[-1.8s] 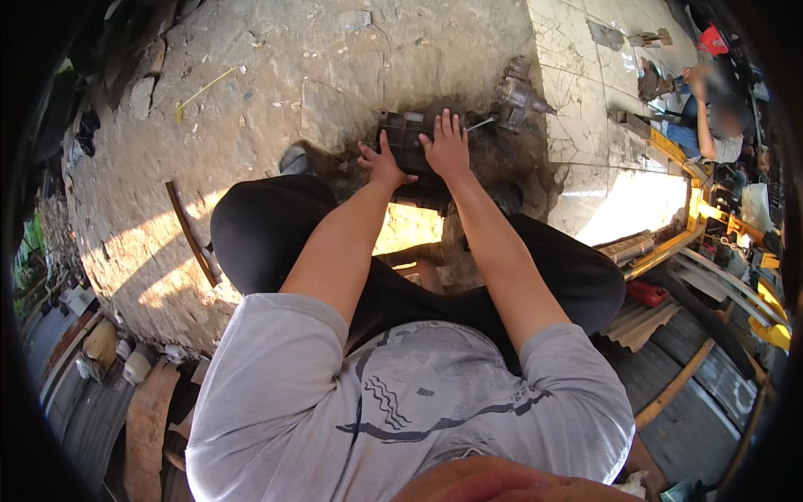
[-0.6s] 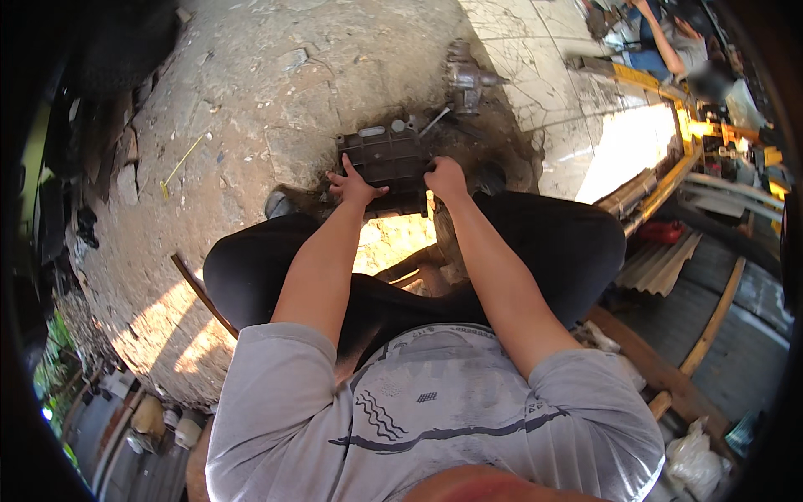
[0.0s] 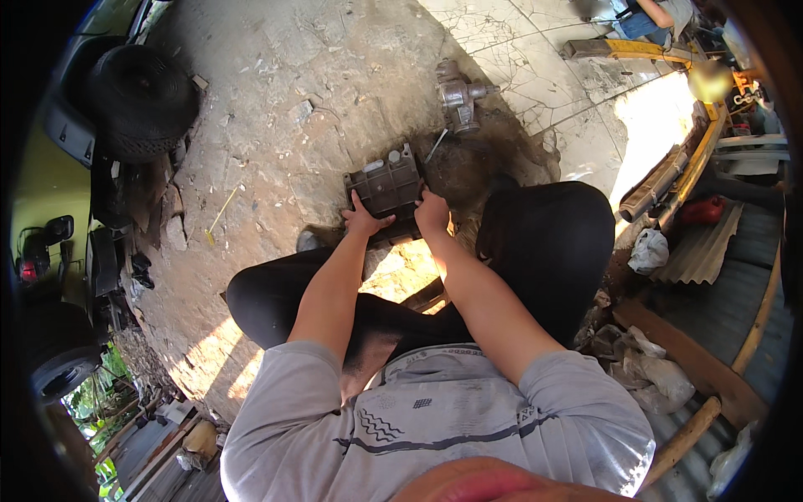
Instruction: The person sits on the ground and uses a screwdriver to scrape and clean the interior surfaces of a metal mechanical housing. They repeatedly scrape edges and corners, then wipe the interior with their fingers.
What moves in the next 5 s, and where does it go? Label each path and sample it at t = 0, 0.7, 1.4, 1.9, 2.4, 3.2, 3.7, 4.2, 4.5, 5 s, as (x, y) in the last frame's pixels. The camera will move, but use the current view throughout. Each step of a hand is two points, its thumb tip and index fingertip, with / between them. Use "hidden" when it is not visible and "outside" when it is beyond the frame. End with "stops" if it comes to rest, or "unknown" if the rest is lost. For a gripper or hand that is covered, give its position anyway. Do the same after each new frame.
dark ribbed metal housing: (388, 191) (383, 193) (386, 197) (398, 204) stops
wooden-handled wire brush: (469, 146) (469, 146) (469, 146) (469, 146) (469, 146) (469, 146) (470, 135) (461, 145) (467, 140) (420, 209)
left hand: (394, 219)/(349, 191) (385, 223)/(342, 205) (379, 228)/(357, 211) (365, 223)/(350, 195) (384, 251)/(381, 218) (362, 269)/(357, 241) (368, 263)/(365, 237) (372, 266)/(369, 239) (379, 263)/(375, 240) (391, 249)/(385, 232)
right hand: (420, 201)/(422, 192) (418, 195)/(418, 185) (417, 181)/(421, 180) (444, 135)/(443, 135) (468, 163)/(467, 171) (434, 134)/(439, 140) (480, 143)/(484, 142) (468, 160)/(477, 152) (465, 154)/(473, 157) (462, 216)/(452, 189)

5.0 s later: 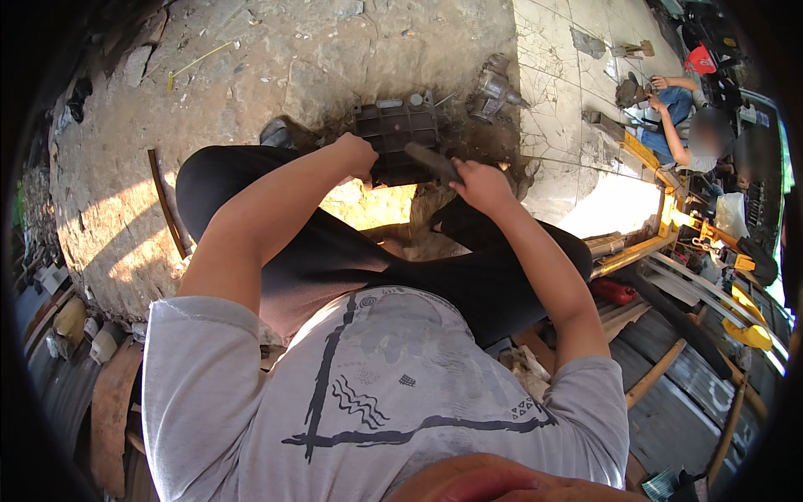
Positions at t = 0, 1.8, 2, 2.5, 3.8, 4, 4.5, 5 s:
wooden-handled wire brush: (437, 163) (435, 129) (435, 114) (441, 117) (454, 110) (442, 118) (447, 128) (448, 173)
left hand: (366, 181)/(365, 161) (355, 179)/(352, 161) (349, 179)/(347, 161) (353, 176)/(350, 154) (350, 164)/(356, 137) (348, 168)/(354, 141) (346, 169)/(349, 146) (353, 167)/(355, 143)
right hand: (453, 187)/(456, 160) (441, 157)/(442, 132) (444, 150)/(445, 125) (452, 144)/(453, 121) (459, 123)/(466, 112) (455, 124)/(457, 120) (458, 145)/(457, 137) (460, 172)/(460, 174)

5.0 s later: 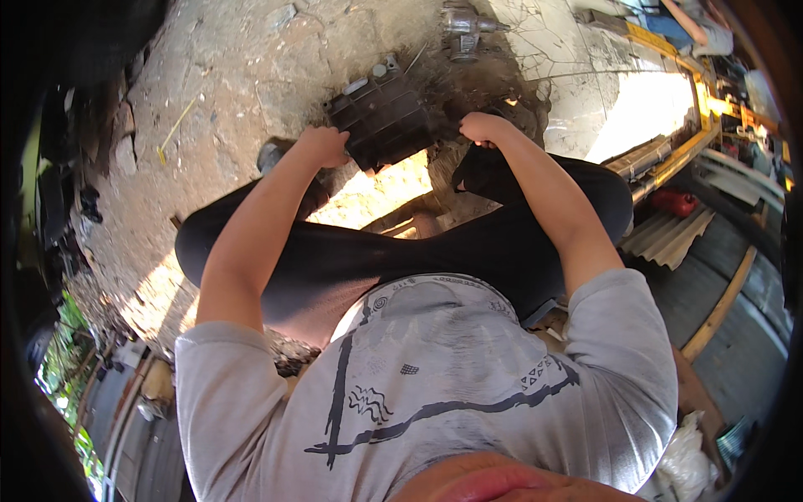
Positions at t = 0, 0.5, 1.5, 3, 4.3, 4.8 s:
wooden-handled wire brush: (452, 128) (454, 112) (443, 115) (444, 81) (438, 81) (439, 112)
right hand: (462, 123)/(464, 125) (461, 110)/(462, 111) (454, 103)/(457, 101) (448, 92)/(453, 93) (446, 99)/(449, 103) (444, 120)/(456, 123)

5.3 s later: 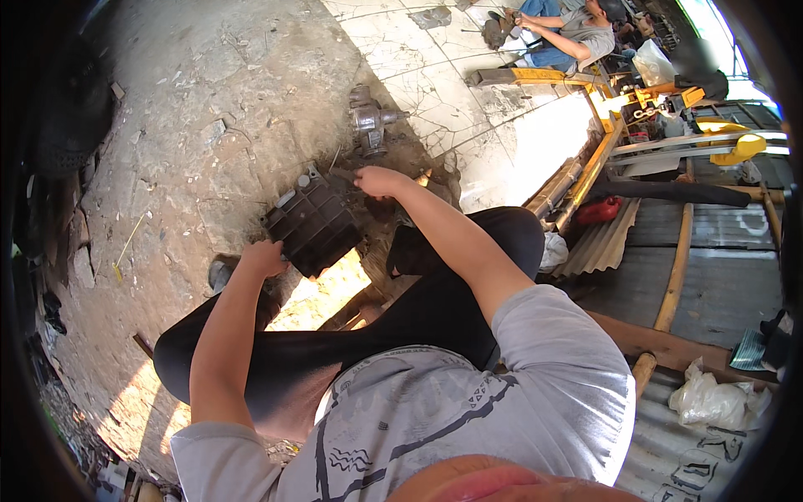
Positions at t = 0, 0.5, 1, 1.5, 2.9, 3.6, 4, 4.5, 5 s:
wooden-handled wire brush: (348, 177) (371, 199) (353, 161) (357, 242) (348, 167) (351, 244) (341, 238) (338, 241) (342, 221)
right hand: (369, 193)/(377, 195) (374, 199)/(388, 202) (369, 167)/(372, 157) (392, 234)/(376, 222) (373, 191)/(364, 173) (372, 232)/(358, 220) (371, 228)/(360, 212) (365, 230)/(358, 212) (370, 217)/(363, 197)

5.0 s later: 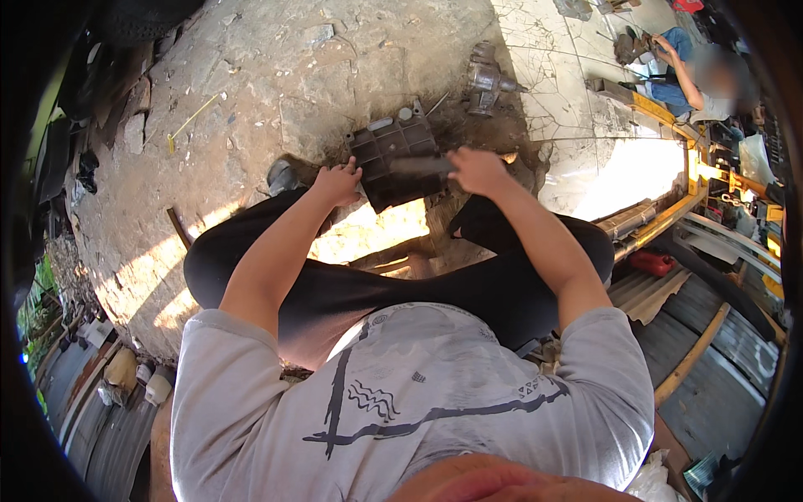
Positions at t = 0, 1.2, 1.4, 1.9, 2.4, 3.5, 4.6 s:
wooden-handled wire brush: (423, 164) (423, 151) (422, 158) (460, 112) (440, 118) (438, 111) (461, 91)
left hand: (355, 198)/(358, 168) (353, 199)/(359, 168) (352, 199)/(359, 168) (353, 199)/(359, 168) (353, 198)/(360, 168) (350, 202)/(360, 169) (365, 178)/(360, 145)
right hand: (453, 172)/(452, 150) (453, 161)/(452, 139) (455, 165)/(455, 144) (473, 137)/(478, 120) (463, 143)/(466, 122) (457, 129)/(453, 107) (474, 89)/(475, 76)

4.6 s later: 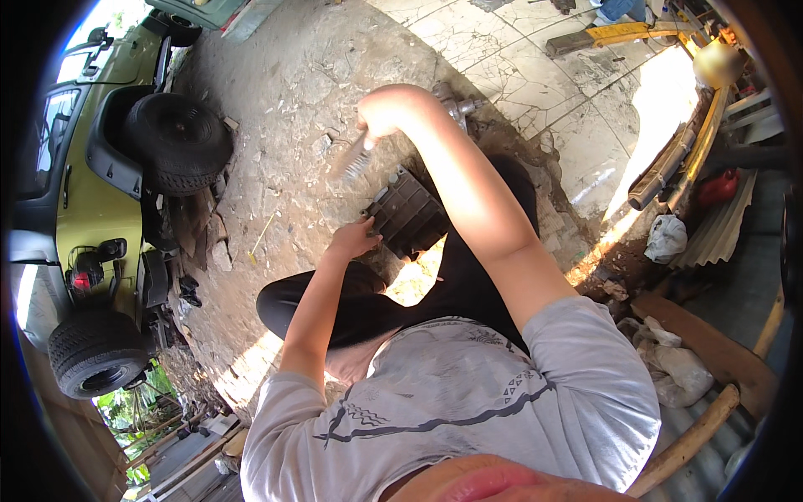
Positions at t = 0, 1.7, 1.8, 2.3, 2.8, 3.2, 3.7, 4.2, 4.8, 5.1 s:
wooden-handled wire brush: (351, 156) (408, 144) (397, 142) (442, 173) (443, 178) (437, 186) stops
screwdriver: (421, 157) (421, 157) (421, 157) (421, 157) (421, 157) (421, 157) (422, 163) (433, 183) (448, 171) (426, 196)
left hand: (379, 240)/(371, 217) (383, 216)/(360, 213) (386, 209)/(368, 203) (388, 209)/(373, 199) stops
right hand: (371, 145)/(375, 133) (441, 144)/(443, 130) (445, 142)/(442, 128) (483, 174)/(490, 167) (470, 188)/(475, 183) (436, 169)/(434, 165) (436, 168)/(438, 164) (462, 186)/(459, 183) (472, 182)/(464, 177) (465, 200)/(457, 196)

